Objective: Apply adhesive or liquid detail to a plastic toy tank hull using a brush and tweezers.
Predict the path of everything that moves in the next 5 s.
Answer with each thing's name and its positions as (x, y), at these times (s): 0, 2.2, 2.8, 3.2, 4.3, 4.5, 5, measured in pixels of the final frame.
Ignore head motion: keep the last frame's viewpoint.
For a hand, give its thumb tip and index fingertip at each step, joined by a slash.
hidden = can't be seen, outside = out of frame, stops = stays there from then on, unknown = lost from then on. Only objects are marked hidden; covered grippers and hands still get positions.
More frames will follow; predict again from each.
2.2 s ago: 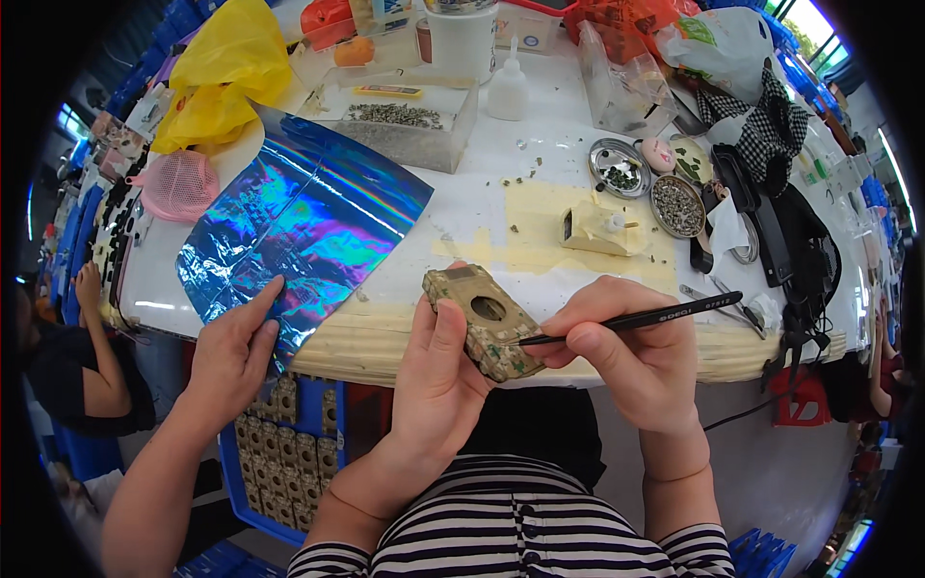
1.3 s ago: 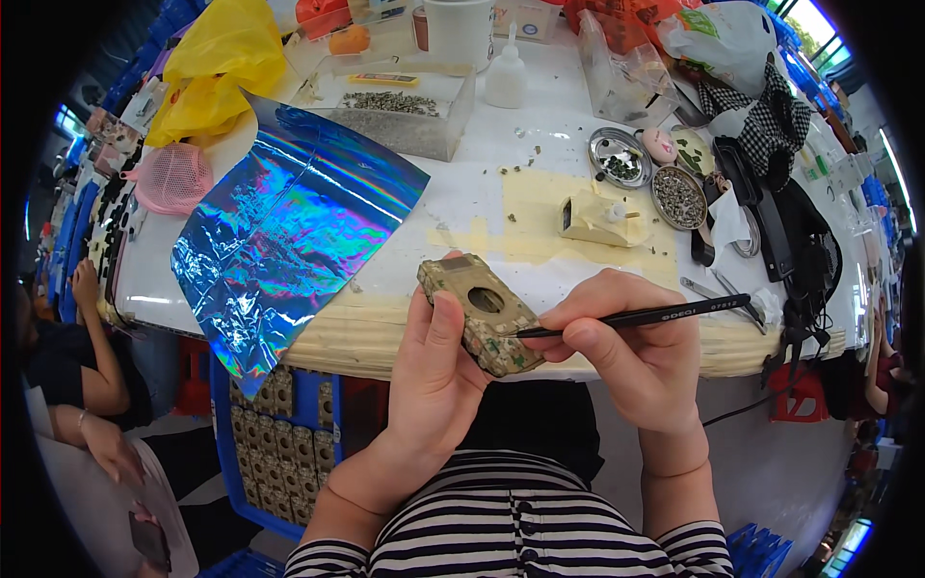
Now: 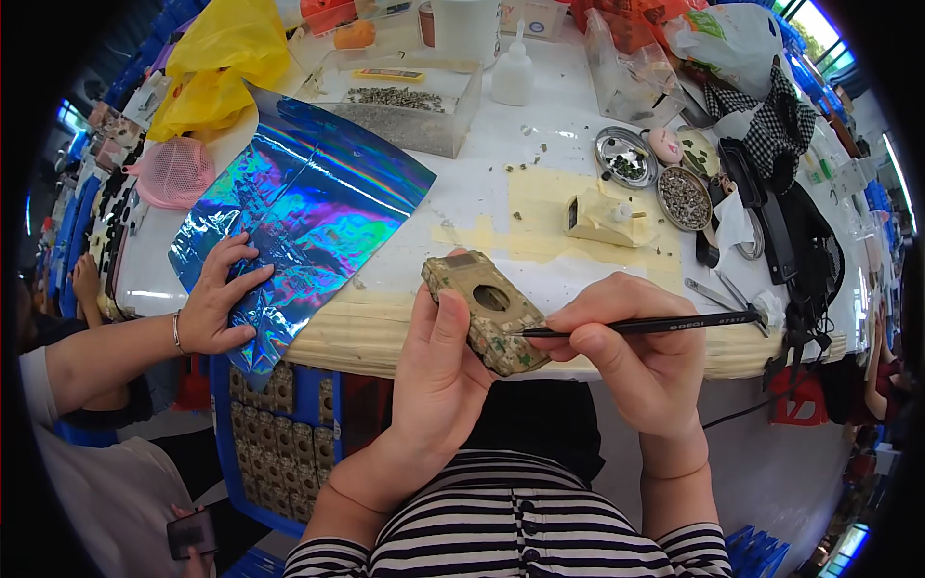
camouflage toy tank hull: (486, 312) (485, 312) (485, 312) (486, 313) (486, 311) (486, 314) (372, 370)
black tweezers: (639, 325) (639, 338) (639, 339) (639, 338) (640, 336) (673, 348) (610, 399)
left hand: (441, 292)/(470, 256) (441, 291)/(467, 255) (440, 292)/(469, 256) (441, 291)/(468, 254) (440, 288)/(471, 253) (407, 290)/(473, 258) (302, 349)/(381, 308)

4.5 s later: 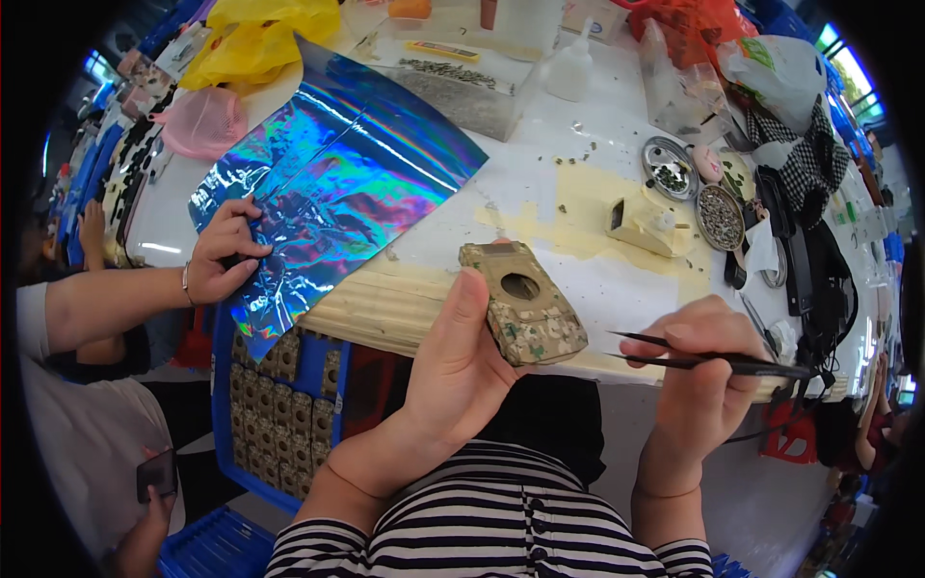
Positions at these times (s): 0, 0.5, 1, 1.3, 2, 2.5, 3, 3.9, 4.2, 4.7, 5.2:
camouflage toy tank hull: (522, 303) (393, 347) (340, 346) (309, 368) (299, 437) (188, 400) (264, 391) (270, 429) (289, 441) (253, 436) (392, 318)
black tweezers: (711, 358) (638, 403) (568, 433) (479, 434) (400, 407) (298, 328) (433, 356) (419, 362) (425, 370) (410, 400) (436, 431)
blue holographic foil sheet: (330, 185) (330, 185) (330, 185) (330, 185) (330, 185) (314, 203) (343, 231) (314, 242) (304, 227) stops
left hand: (446, 268)/(513, 245) (320, 317)/(410, 284) (282, 333)/(360, 296) (260, 358)/(316, 309) (234, 447)/(331, 346) (165, 437)/(178, 336) (211, 433)/(264, 312) (231, 466)/(287, 363) (239, 466)/(293, 361) (204, 454)/(262, 333) (311, 308)/(393, 258)
right hand: (696, 374)/(663, 333) (625, 451)/(615, 371) (529, 444)/(564, 391) (448, 444)/(454, 403) (371, 427)/(350, 376) (311, 349)/(302, 342) (415, 361)/(411, 351) (404, 371)/(403, 365) (396, 389)/(406, 373) (394, 453)/(393, 352) (408, 457)/(416, 401)

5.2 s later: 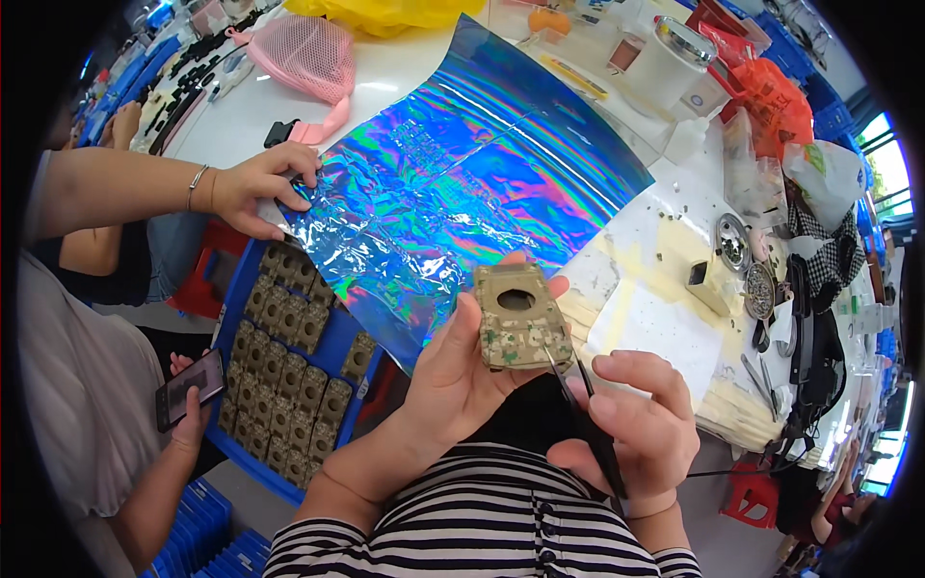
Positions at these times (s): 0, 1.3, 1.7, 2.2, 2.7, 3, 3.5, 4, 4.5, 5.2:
camouflage toy tank hull: (520, 315) (541, 342) (522, 400) (442, 420) (467, 440) (474, 431) (485, 411) (480, 401) (481, 398) (497, 432)
black tweezers: (590, 426) (635, 382) (616, 376) (532, 357) (507, 360) (522, 370) (551, 420) (555, 444) (559, 446) (581, 425)
left hand: (446, 285)/(519, 258) (481, 301)/(558, 292) (455, 342)/(563, 343) (394, 370)/(496, 381) (419, 385)/(501, 394) (429, 375)/(508, 386) (440, 366)/(510, 369) (439, 368)/(491, 358) (440, 374)/(476, 352) (476, 420)/(508, 375)
right hand: (539, 452)/(587, 397) (600, 384)/(612, 353) (594, 383)/(598, 351) (496, 363)/(502, 326) (475, 356)/(479, 323) (493, 365)/(501, 331) (511, 422)/(524, 390) (516, 448)/(528, 423) (516, 444)/(526, 415) (545, 422)/(556, 395)

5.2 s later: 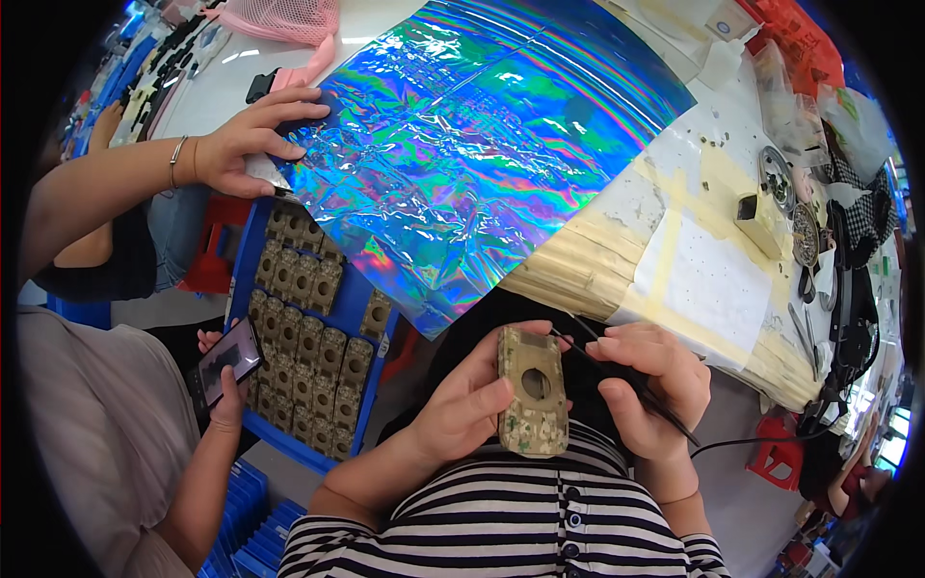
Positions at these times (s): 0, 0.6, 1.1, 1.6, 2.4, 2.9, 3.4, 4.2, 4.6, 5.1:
camouflage toy tank hull: (532, 392) (485, 389) (486, 372) (485, 357) (488, 360) (521, 399) (600, 365) (608, 302) (601, 300) (601, 304)
black tweezers: (632, 383) (596, 346) (562, 326) (554, 324) (553, 324) (657, 385) (710, 413) (775, 385) (779, 379) (780, 359)
blue holographic foil sheet: (481, 144) (481, 144) (481, 144) (466, 149) (460, 153) (464, 116) stops
left hand: (507, 379)/(542, 323) (477, 353)/(496, 317) (468, 331)/(492, 298) (447, 298)/(486, 279) (449, 301)/(490, 282) (480, 344)/(505, 293) (574, 310)/(584, 252) (570, 204)/(613, 202) (562, 202)/(607, 200) (554, 202)/(605, 203)
right hand: (589, 379)/(603, 347) (549, 341)/(559, 304) (520, 320)/(524, 281) (513, 322)/(513, 284) (512, 322)/(517, 283) (610, 420)/(606, 365) (692, 457)/(675, 408) (749, 365)/(778, 345) (750, 367)/(768, 345) (751, 344)/(762, 325)

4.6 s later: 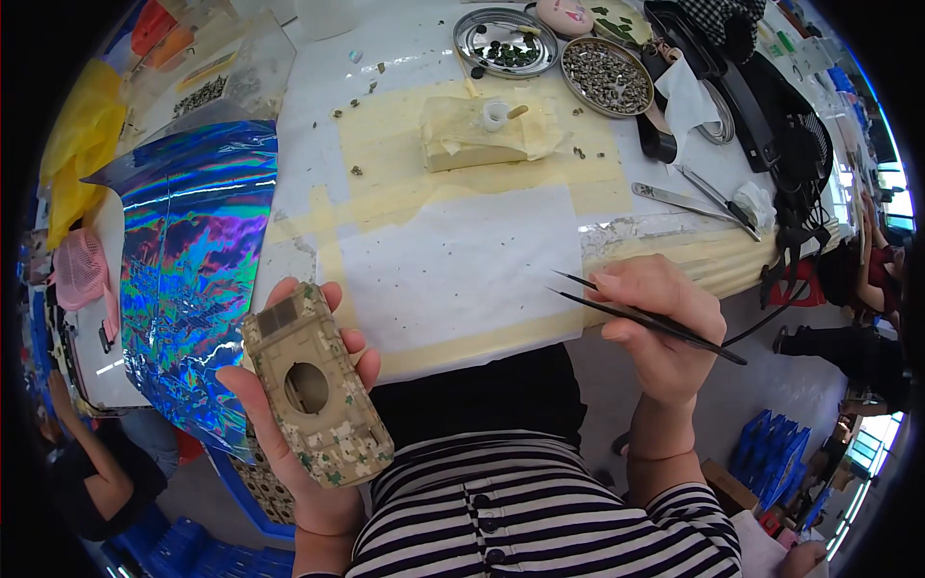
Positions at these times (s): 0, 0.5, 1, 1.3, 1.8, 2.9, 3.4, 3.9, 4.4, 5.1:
camouflage toy tank hull: (317, 387) (314, 393) (311, 400) (310, 402) (307, 401) (370, 450) (406, 489) (323, 477) (271, 421) hidden
black tweezers: (650, 318) (631, 295) (630, 244) (618, 246) (622, 245) (524, 451) (479, 477) (451, 469) (500, 455) (500, 417)
left hand: (202, 372)/(282, 283) (197, 379)/(281, 289) (194, 386)/(278, 294) (189, 393)/(275, 298) (193, 393)/(261, 301) (270, 414)/(346, 369) (332, 490)/(412, 400) (320, 502)/(315, 447) (284, 420)/(261, 423) (336, 460)/(329, 456)
right hand: (590, 327)/(605, 282) (566, 303)/(570, 266) (561, 251)/(570, 238) (548, 253)/(557, 246) (560, 248)/(568, 237) (467, 517)/(479, 447) (431, 516)/(412, 489) (420, 523)/(416, 459) (451, 488)/(465, 444) (457, 445)/(452, 430)

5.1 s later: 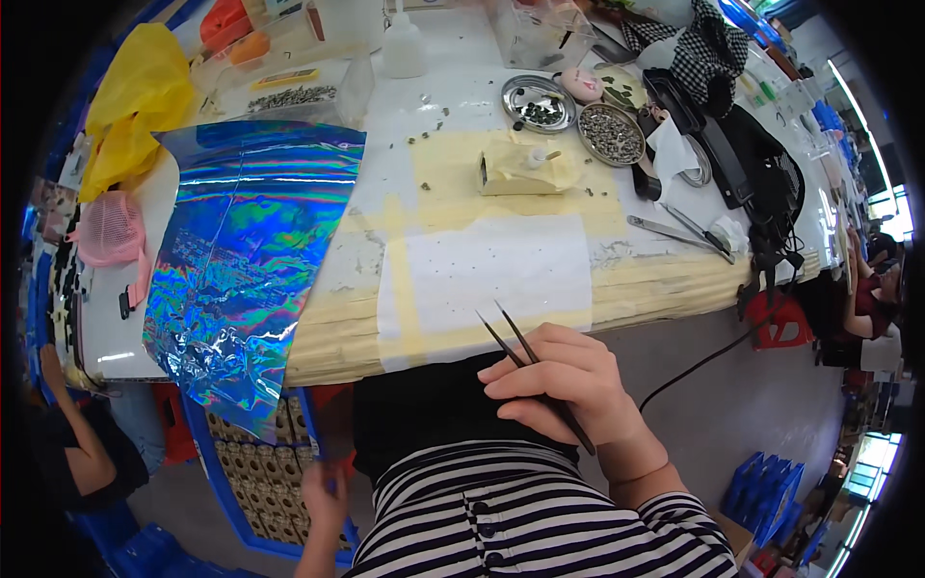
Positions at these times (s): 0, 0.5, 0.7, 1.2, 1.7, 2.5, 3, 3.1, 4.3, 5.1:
black tweezers: (538, 379) (532, 379) (536, 369) (548, 358) (542, 363) (578, 357) (543, 344) (538, 340) (425, 378) (424, 380)
blue holographic foil sheet: (249, 260) (249, 260) (249, 260) (249, 260) (249, 260) (249, 260) (249, 260) (249, 260) (285, 293) (279, 297)
left hand: (338, 475)/(330, 471) (387, 521)/(385, 513) (382, 519)/(379, 510) (381, 524)/(377, 514) (379, 524)/(374, 513) (365, 509)/(355, 491) (414, 527)/(405, 511) (414, 532)/(407, 517) (346, 420)/(341, 393) (344, 431)/(331, 398)
right hand: (497, 409)/(499, 387) (491, 413)/(496, 390) (496, 408)/(501, 383) (507, 402)/(512, 377) (501, 410)/(506, 385) (522, 400)/(531, 377) (489, 389)/(498, 357) (482, 389)/(495, 357) (381, 392)/(397, 386) (386, 384)/(395, 384)

